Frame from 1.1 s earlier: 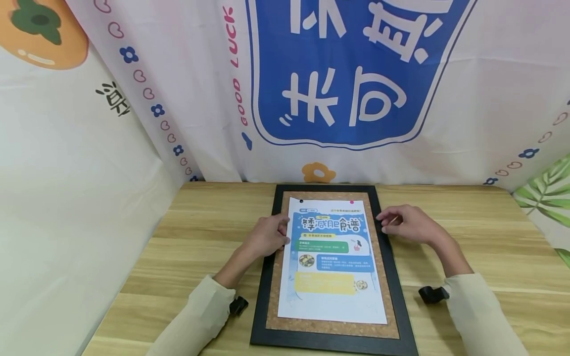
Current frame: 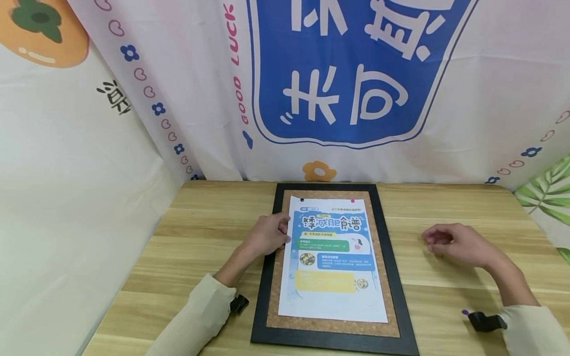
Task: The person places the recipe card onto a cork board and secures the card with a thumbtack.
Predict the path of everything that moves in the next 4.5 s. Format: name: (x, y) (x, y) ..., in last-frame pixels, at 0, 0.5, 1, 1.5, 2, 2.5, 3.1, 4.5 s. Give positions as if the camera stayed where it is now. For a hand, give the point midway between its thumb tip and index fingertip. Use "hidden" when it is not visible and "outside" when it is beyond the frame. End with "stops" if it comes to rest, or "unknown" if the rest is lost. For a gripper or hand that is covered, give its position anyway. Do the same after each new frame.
pink thumbtack: hidden hidden (447, 262) (446, 263) (432, 262) (416, 258) (397, 259) (353, 268)
right hand: (416, 244) (431, 255) (433, 260) (430, 261) (416, 260) (400, 255) (381, 256) (338, 266)

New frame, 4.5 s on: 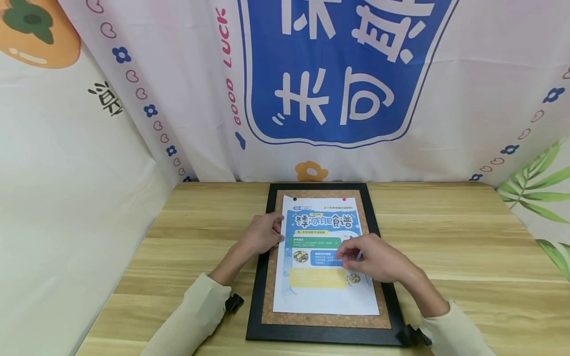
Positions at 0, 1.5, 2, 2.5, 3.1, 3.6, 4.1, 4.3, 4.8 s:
pink thumbtack: (346, 263) (297, 289) (281, 297) (277, 304) stops
right hand: (331, 262) (286, 289) (269, 297) (266, 303) (268, 303) stops

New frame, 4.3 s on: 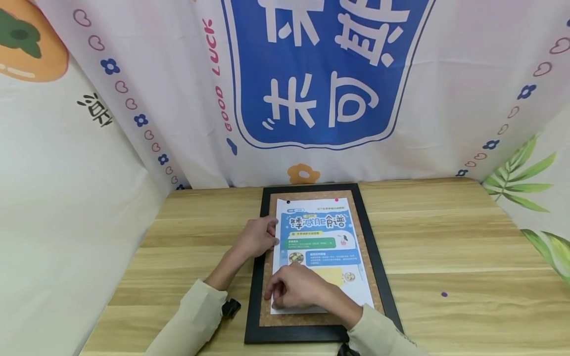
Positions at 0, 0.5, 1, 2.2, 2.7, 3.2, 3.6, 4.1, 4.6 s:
right hand: (264, 302) (268, 303) (277, 304) (316, 299) (333, 298) (344, 299) (357, 298) (368, 300) (392, 301)

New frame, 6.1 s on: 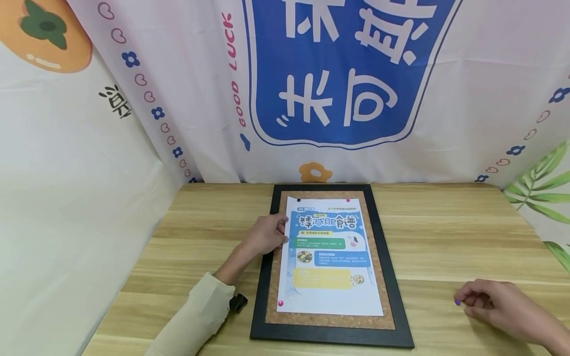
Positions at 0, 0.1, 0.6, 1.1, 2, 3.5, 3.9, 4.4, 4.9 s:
purple thumbtack: (458, 303) (458, 303) (451, 300) (428, 293) (391, 296) (373, 308) stops
right hand: (452, 304) (449, 304) (438, 300) (416, 294) (377, 295) (359, 307) stops

